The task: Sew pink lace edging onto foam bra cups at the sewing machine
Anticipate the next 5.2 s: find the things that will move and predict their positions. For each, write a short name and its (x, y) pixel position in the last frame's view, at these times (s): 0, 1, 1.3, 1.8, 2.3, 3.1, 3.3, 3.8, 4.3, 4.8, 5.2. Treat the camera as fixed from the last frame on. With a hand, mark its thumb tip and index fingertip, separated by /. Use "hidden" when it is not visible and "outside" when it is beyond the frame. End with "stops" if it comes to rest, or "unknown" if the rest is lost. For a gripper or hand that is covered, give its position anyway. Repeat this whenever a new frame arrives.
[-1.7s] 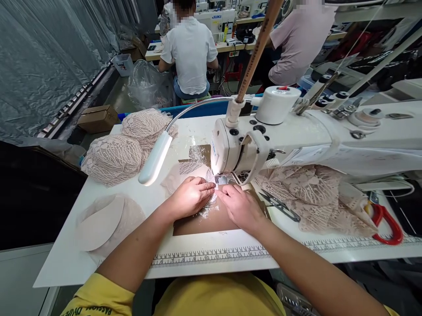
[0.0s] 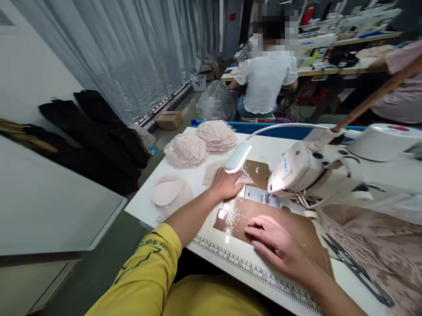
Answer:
pink lace foam bra cup: (171, 193) (249, 246) (250, 237) (251, 235) (251, 229) (245, 220) (244, 219) (244, 213) (240, 209) stops
left hand: (244, 185)/(244, 174) (250, 218)/(255, 213) (250, 194)/(253, 194) (264, 216)/(268, 209) (266, 214)/(270, 203) (264, 216)/(268, 213) (260, 213)/(267, 210) (259, 206)/(268, 207) (258, 213)/(272, 212) (257, 211)/(270, 208) (258, 210)/(271, 208)
right hand: (256, 244)/(244, 233) (284, 223)/(276, 223) (271, 227)/(269, 236) (271, 221)/(266, 212) (275, 216)/(268, 212) (284, 220)/(268, 213) (283, 221)/(267, 216) (286, 217)/(270, 206) (282, 218)/(267, 208) stops

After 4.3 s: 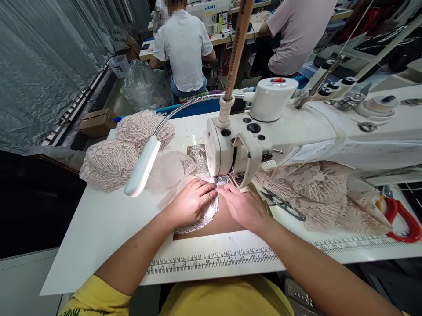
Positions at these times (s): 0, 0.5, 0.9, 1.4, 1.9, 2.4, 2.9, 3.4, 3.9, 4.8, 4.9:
pink lace foam bra cup: (194, 205) (195, 204) (196, 202) (195, 192) (194, 186) (195, 184) (195, 184) stops
left hand: (210, 201)/(221, 193) (209, 199)/(219, 190) (208, 198)/(219, 190) (209, 196)/(214, 183) (213, 208)/(218, 194) (212, 198)/(219, 189) (213, 201)/(219, 187) (212, 203)/(217, 192) (210, 203)/(212, 197) (212, 206)/(215, 202) (212, 207)/(215, 204)
right hand: (229, 195)/(217, 191) (228, 194)/(217, 190) (228, 194)/(217, 191) (229, 194)/(215, 187) (228, 196)/(216, 192) (228, 195)/(216, 189) (230, 196)/(219, 192) (227, 208)/(216, 207) (218, 213)/(215, 212) stops

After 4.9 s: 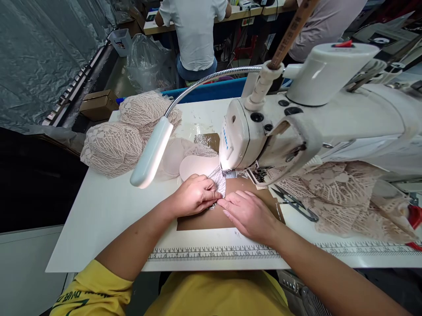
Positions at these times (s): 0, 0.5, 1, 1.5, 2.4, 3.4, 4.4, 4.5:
pink lace foam bra cup: (201, 172) (201, 172) (202, 170) (199, 165) (204, 187) (199, 181) (198, 175) (197, 175)
left hand: (219, 200)/(222, 197) (219, 199)/(223, 194) (221, 191)/(225, 181) (218, 186)/(224, 181) (214, 190)/(206, 188) (221, 195)/(226, 183) stops
right hand: (226, 208)/(222, 207) (236, 202)/(225, 200) (235, 199)/(227, 197) (238, 190)/(224, 180) (238, 187)/(228, 180) (238, 199)/(226, 195) stops

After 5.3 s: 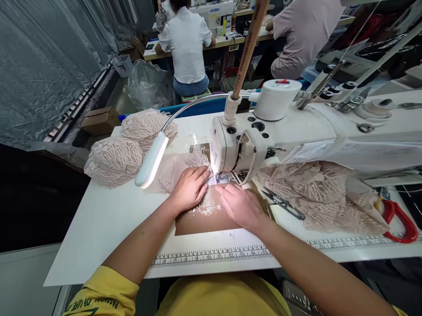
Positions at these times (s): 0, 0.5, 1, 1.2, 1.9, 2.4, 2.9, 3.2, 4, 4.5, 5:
pink lace foam bra cup: (189, 174) (179, 175) (209, 223) (205, 215) (202, 230) (204, 232) (205, 233) (206, 235) (206, 240) stops
black thread snips: (284, 204) (284, 204) (274, 196) (276, 200) (219, 198) (217, 201) (218, 200) (217, 203) (216, 204) (215, 204) (219, 203)
left hand: (207, 185)/(210, 174) (195, 183)/(201, 184) (209, 217)/(213, 200) (203, 195)/(198, 173) (206, 203)/(208, 201) (209, 205)/(212, 199) (206, 203)/(208, 202) (208, 206)/(210, 203) (208, 208)/(207, 209) (211, 212)/(201, 216) (210, 213)/(211, 210)
right hand: (225, 195)/(215, 186) (226, 237)/(217, 228) (288, 204)/(274, 192) (282, 203)/(278, 200) (221, 202)/(209, 194) (213, 203)/(205, 197) (215, 203)/(207, 196) (212, 206)/(203, 197) (212, 206)/(203, 198) (212, 207)/(202, 201) (210, 209)/(205, 198)

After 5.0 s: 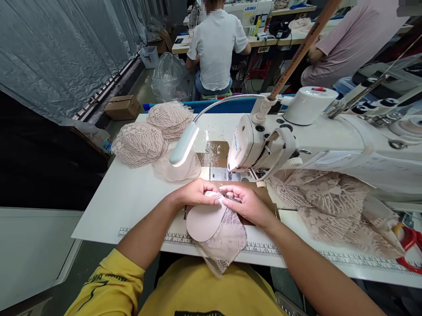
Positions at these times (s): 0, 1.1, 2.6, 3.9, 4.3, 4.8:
pink lace foam bra cup: (177, 168) (177, 168) (177, 168) (186, 174) (188, 202) (199, 217)
pink lace foam bra cup: (215, 228) (216, 228) (222, 232) (215, 229) (252, 245) (250, 245)
black thread snips: (231, 197) (227, 198) (235, 200) (213, 231) (233, 211) (232, 193)
left hand: (222, 203)/(222, 201) (221, 201)/(217, 203) (210, 205)/(210, 201) (195, 173)/(193, 156) (202, 177)/(198, 180) (205, 197)/(207, 190)
right hand: (222, 200)/(217, 190) (223, 200)/(217, 195) (229, 209)/(232, 209) (223, 225)/(211, 229) (224, 212)/(240, 218) (222, 194)/(230, 202)

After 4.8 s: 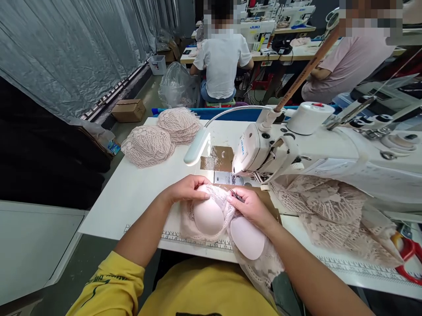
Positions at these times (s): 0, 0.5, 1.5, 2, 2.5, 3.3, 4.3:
pink lace foam bra cup: (207, 215) (202, 215) (206, 217) (209, 220) (212, 218) (211, 219) (156, 248)
left hand: (211, 197)/(212, 191) (211, 197)/(209, 194) (224, 198)/(223, 199) (227, 200)/(215, 205) (224, 200)/(215, 200) (226, 198)/(224, 205) (177, 216)/(172, 217)
right hand: (227, 196)/(234, 204) (225, 196)/(223, 194) (227, 200)/(221, 192) (225, 199)/(222, 198) (224, 198)/(225, 201) (227, 197)/(224, 197) unknown

